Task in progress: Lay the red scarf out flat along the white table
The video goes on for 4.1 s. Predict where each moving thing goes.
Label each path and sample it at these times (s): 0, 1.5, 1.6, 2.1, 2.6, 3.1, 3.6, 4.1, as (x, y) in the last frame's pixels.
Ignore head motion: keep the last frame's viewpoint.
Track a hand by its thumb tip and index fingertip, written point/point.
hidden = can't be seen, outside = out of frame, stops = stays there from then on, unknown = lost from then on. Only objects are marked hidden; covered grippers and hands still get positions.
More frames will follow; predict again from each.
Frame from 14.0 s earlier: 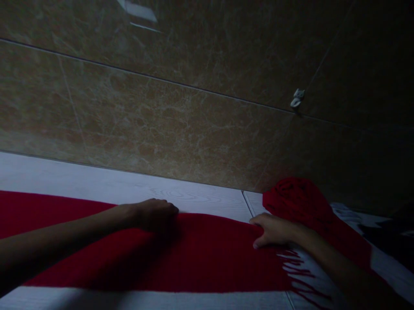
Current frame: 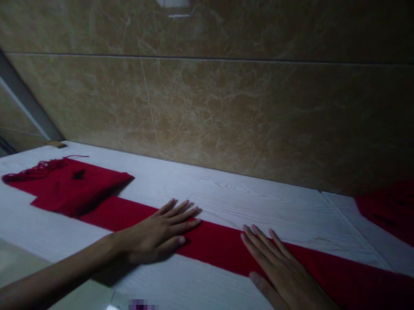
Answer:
long red fringed scarf: (217, 245) (192, 239) (201, 240) (205, 238) (205, 236) (203, 232) (200, 229) (196, 228)
left hand: (186, 240)/(204, 220) (169, 258)/(174, 258) (191, 259)/(196, 257) (211, 265)/(219, 263) (239, 298)/(226, 272) (217, 271)/(211, 253) (114, 230)/(118, 230) (77, 204)/(85, 204)
right hand: (250, 273)/(240, 238) (219, 261)/(216, 224) (217, 269)/(216, 225) (226, 251)/(212, 228) (229, 248)/(224, 220) (245, 245)/(239, 218) (256, 242)/(248, 216) (259, 245)/(250, 219)

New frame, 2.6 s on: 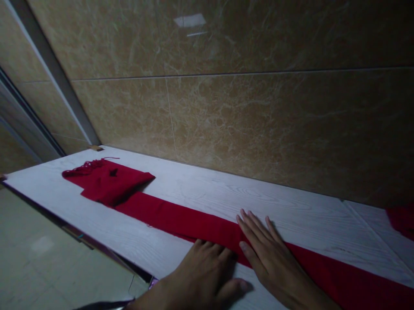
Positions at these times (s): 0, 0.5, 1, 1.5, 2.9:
long red fringed scarf: (217, 232) (215, 229) (212, 226) (208, 224) (216, 229)
left hand: (248, 291)/(236, 268) (227, 265)/(222, 249) (140, 220)/(142, 221) (115, 195)/(119, 196) unknown
right hand: (239, 245)/(235, 219) (256, 246)/(249, 220) (267, 244)/(259, 218) (270, 247)/(260, 221) (234, 248)/(231, 222)

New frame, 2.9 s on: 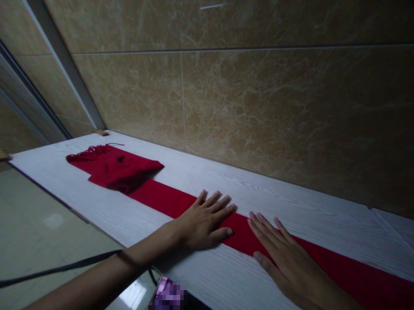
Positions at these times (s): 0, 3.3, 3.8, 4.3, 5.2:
long red fringed scarf: (230, 229) (231, 242) (232, 243) (208, 231) (218, 235)

